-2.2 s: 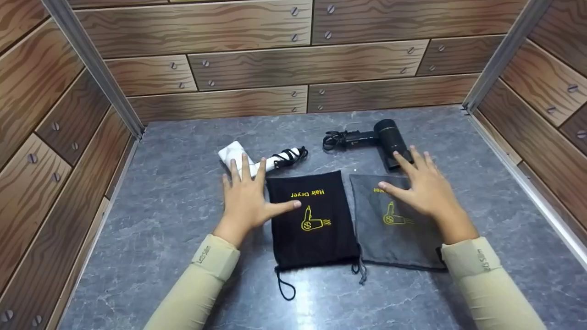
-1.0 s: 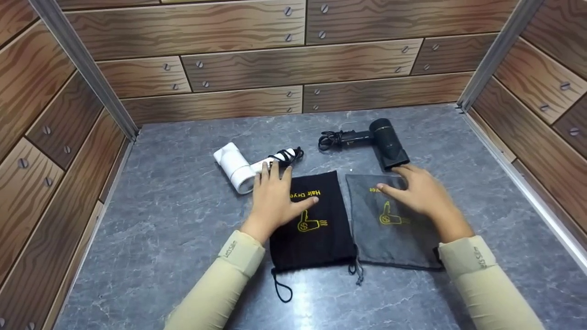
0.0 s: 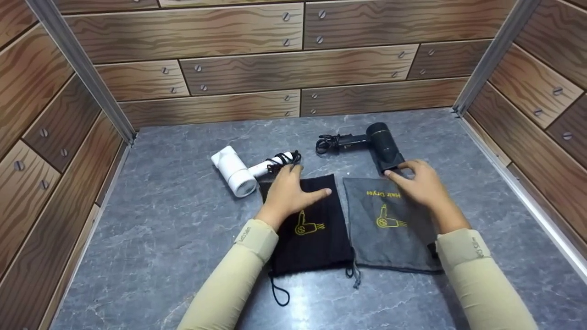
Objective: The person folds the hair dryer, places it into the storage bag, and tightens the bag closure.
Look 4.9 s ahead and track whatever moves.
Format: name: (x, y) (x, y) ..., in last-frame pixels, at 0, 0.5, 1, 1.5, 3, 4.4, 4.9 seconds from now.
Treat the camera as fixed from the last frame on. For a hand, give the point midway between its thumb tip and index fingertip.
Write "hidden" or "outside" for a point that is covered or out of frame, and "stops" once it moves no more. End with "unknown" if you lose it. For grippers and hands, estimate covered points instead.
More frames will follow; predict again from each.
left hand: (322, 180) (323, 176) (327, 170) (328, 164) (339, 158) (334, 146) (330, 144)
right hand: (399, 173) (401, 170) (404, 164) (405, 155) (399, 153) stops

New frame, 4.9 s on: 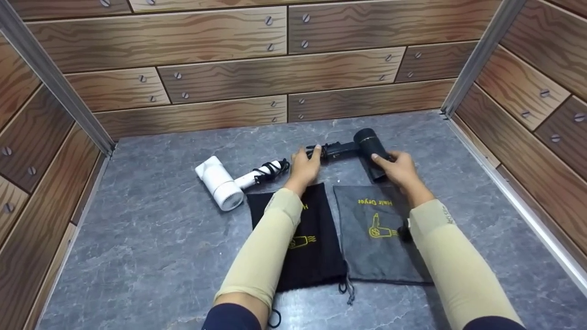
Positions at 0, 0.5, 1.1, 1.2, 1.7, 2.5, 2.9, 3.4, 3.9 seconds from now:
dark green folding hair dryer: (366, 149) (366, 151) (369, 155) (370, 154) (370, 158) (370, 158) (370, 156) (375, 143) (384, 149)
left hand: (319, 151) (324, 156) (327, 160) (327, 159) (325, 157) (324, 156) (323, 152) (340, 152) (361, 176)
right hand: (385, 157) (385, 159) (386, 167) (387, 167) (386, 170) (380, 171) (379, 169) (381, 156) (391, 157)

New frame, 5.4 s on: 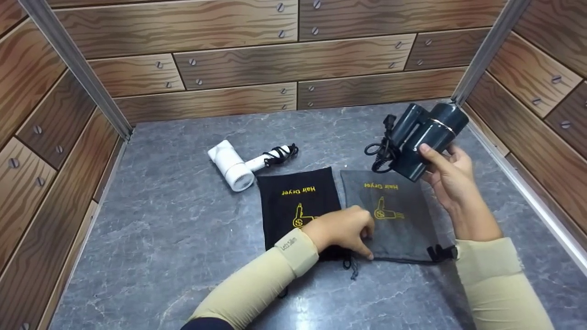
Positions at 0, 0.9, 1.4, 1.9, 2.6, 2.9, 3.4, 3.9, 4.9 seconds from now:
dark green folding hair dryer: (424, 137) (427, 141) (422, 149) (408, 166) (399, 202) (397, 204) (396, 196) (399, 187) (401, 181)
gray drawstring bag: (387, 214) (389, 212) (385, 204) (374, 197) (365, 180) (362, 176) (358, 170) (356, 165) (361, 156)
left hand: (376, 251) (389, 226) (381, 197) (374, 174) (370, 164) (371, 166) (374, 169) (374, 172) (379, 179)
right hand: (430, 148) (436, 149) (433, 154) (428, 172) (416, 198) (413, 200) (416, 192) (417, 183) (419, 176)

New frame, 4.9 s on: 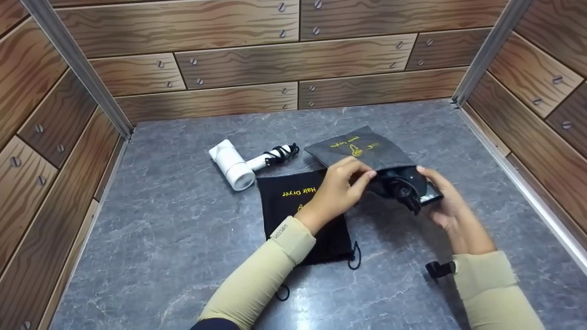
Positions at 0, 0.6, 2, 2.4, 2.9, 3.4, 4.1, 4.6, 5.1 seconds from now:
dark green folding hair dryer: (402, 181) (393, 181) (373, 199) (368, 197) (366, 201) (367, 201) hidden hidden hidden
gray drawstring bag: (362, 156) (356, 157) (356, 162) (357, 164) (357, 165) (356, 167) stops
left hand: (380, 178) (381, 180) (365, 173) (367, 176) (367, 182) (365, 186) (344, 198) (350, 205) (357, 209)
right hand: (420, 176) (411, 176) (389, 203) (391, 204) (392, 201) (394, 201) (400, 203) stops

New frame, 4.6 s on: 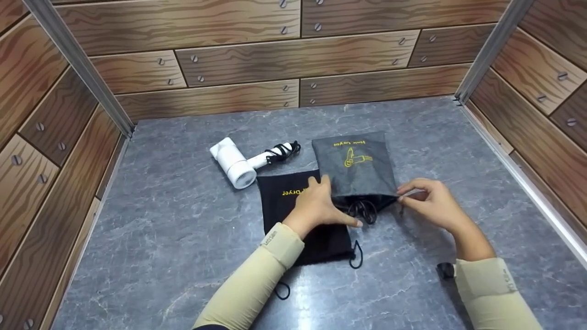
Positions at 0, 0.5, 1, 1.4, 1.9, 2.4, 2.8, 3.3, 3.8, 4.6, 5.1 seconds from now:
left hand: (352, 204) (358, 207) (356, 206) (352, 203) (342, 193) (339, 203) (327, 199) (318, 194) (301, 186) (275, 180) (285, 184)
right hand: (403, 199) (402, 199) (404, 199) (408, 196) (409, 194) (415, 197) (422, 198) (430, 196) (443, 190) (472, 186) (469, 186)

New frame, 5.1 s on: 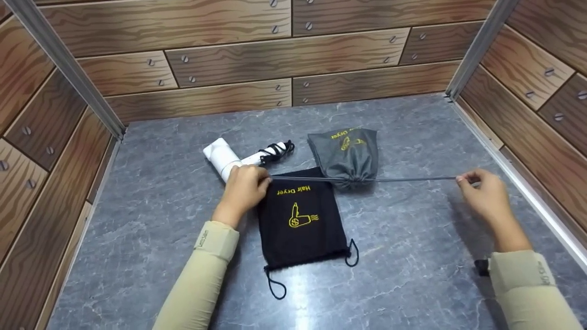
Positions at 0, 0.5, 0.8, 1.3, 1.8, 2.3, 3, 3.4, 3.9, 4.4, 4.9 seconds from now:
left hand: (279, 183) (284, 183) (257, 174) (230, 167) (226, 165) (226, 168) (229, 168) (231, 169) (236, 170) (238, 169) (242, 166)
right hand: (461, 182) (421, 172) (395, 159) (372, 153) (351, 151) (328, 150) (305, 147) (299, 146) (296, 145) (299, 147) (301, 150)

